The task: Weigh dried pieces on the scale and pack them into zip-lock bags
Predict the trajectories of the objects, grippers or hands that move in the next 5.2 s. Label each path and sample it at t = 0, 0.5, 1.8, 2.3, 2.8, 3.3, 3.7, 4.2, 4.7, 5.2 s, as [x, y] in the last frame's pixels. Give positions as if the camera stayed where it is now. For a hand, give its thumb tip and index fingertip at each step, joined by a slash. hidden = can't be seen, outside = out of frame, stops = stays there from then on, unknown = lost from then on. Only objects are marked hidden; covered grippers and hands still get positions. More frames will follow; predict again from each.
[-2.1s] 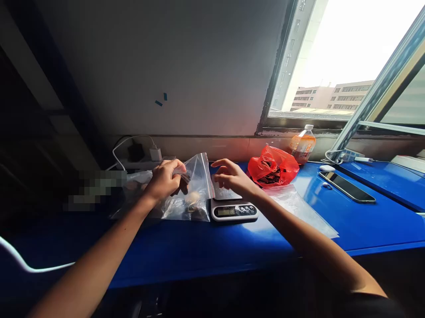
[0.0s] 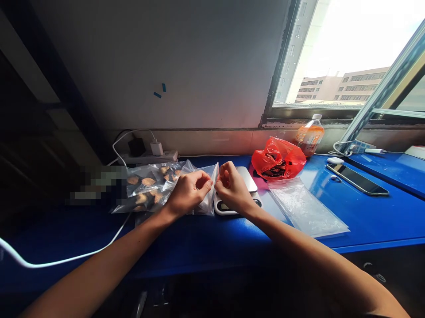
clear zip-lock bag (dark dried pieces): [205, 191] [207, 189] [201, 189] [202, 189] [204, 182] [205, 177] [197, 152] [209, 159] [203, 160] [219, 147]
left hand: [213, 182]/[211, 186] [211, 180]/[209, 185] [198, 182]/[203, 171] [206, 185]/[208, 179] [203, 176]/[205, 171] [203, 176]/[207, 171] [167, 147]/[172, 142] [182, 153]/[190, 155] [179, 154]/[178, 139] [187, 161]/[192, 156]
right hand: [218, 184]/[221, 177] [221, 184]/[220, 179] [203, 194]/[201, 189] [200, 197]/[205, 193] [198, 222]/[197, 187] [198, 224]/[193, 194] [222, 167]/[227, 152] [232, 157]/[230, 161] [225, 167]/[225, 160] [236, 158]/[240, 156]

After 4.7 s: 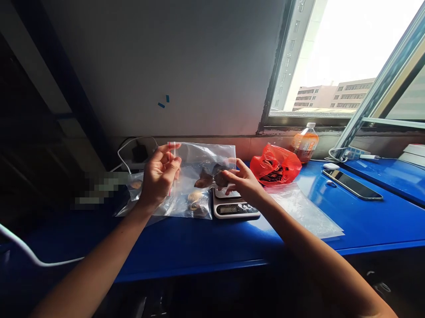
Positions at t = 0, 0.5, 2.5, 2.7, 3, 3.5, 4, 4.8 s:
clear zip-lock bag (dark dried pieces): [203, 165] [218, 153] [281, 148] [285, 145] [285, 143] [300, 132] [223, 158] [223, 165]
left hand: [182, 159]/[181, 146] [189, 166]/[194, 161] [198, 180]/[207, 174] [199, 181]/[208, 175] [200, 182]/[208, 176] [205, 186]/[213, 179] [201, 171]/[200, 168] [195, 167]/[195, 165]
right hand: [224, 172]/[224, 165] [234, 163]/[238, 161] [290, 146]/[293, 145] [297, 137]/[300, 134] [297, 137]/[301, 135] [310, 135]/[321, 128] [237, 162]/[244, 155] [240, 167]/[247, 167]

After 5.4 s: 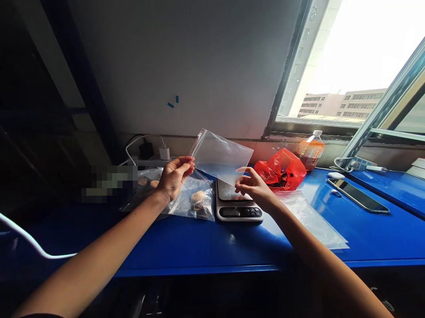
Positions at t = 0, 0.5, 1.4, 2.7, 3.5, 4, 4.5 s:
clear zip-lock bag (dark dried pieces): [221, 158] [222, 160] [246, 230] [246, 226] [248, 216] [250, 214] [234, 199]
left hand: [194, 163]/[193, 160] [193, 166]/[190, 156] [219, 196]/[224, 182] [222, 197]/[221, 200] [219, 190]/[219, 192] [222, 189]/[220, 192] [212, 179]/[209, 182]
right hand: [237, 188]/[238, 173] [234, 189]/[235, 177] [233, 193]/[225, 181] [238, 189]/[230, 183] [250, 180]/[243, 180] [251, 178]/[247, 178] [265, 178]/[253, 173]

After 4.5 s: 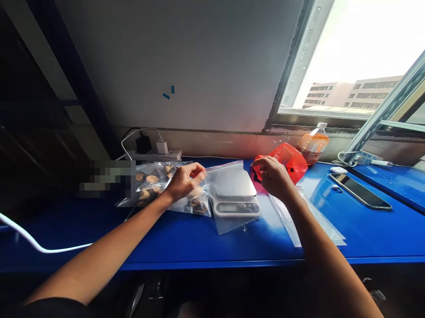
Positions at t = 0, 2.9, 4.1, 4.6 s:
clear zip-lock bag (round tan piece and dark pieces): [191, 202] [191, 202] [171, 226] [159, 241]
left hand: [208, 175]/[206, 179] [197, 190]/[198, 191] [195, 191]/[197, 192] [202, 186]/[203, 187]

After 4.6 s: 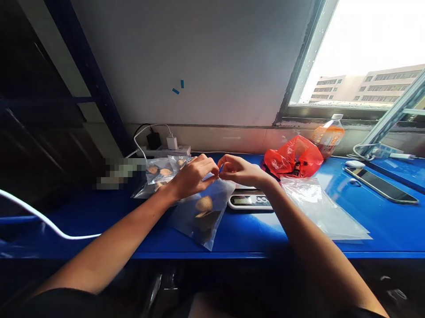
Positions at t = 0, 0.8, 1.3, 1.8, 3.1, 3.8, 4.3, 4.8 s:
clear zip-lock bag (round tan piece and dark pieces): [202, 210] [203, 210] [203, 210] [204, 210] [202, 202] [214, 197] [238, 201] [230, 194]
left hand: [216, 177]/[216, 178] [217, 176]/[219, 177] [217, 175]/[218, 178] [218, 175]/[217, 179] [213, 171]/[213, 169] [207, 164]/[203, 166] [206, 171]/[207, 172] [207, 167]/[208, 165]
right hand: [221, 177]/[219, 171] [225, 176]/[222, 169] [225, 179]/[220, 170] [223, 177]/[223, 177] [213, 172]/[224, 177] [221, 155]/[234, 166] [230, 150]/[239, 160] [229, 151]/[234, 160]

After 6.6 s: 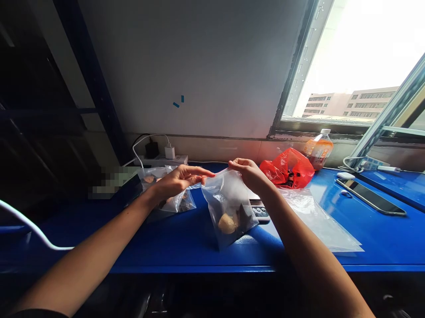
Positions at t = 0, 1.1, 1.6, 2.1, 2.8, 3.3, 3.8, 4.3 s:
clear zip-lock bag (round tan piece and dark pieces): [228, 206] [324, 146] [311, 152] [302, 156] [267, 155] [238, 154] [238, 158] [224, 188]
left hand: [205, 181]/[214, 178] [288, 128]/[294, 119] [276, 172]/[280, 172] [274, 160]/[276, 161] [232, 180]/[233, 181] [215, 167]/[213, 163] [211, 166]/[211, 165] [202, 167]/[204, 157]
right hand: [228, 163]/[233, 170] [335, 170]/[334, 164] unknown

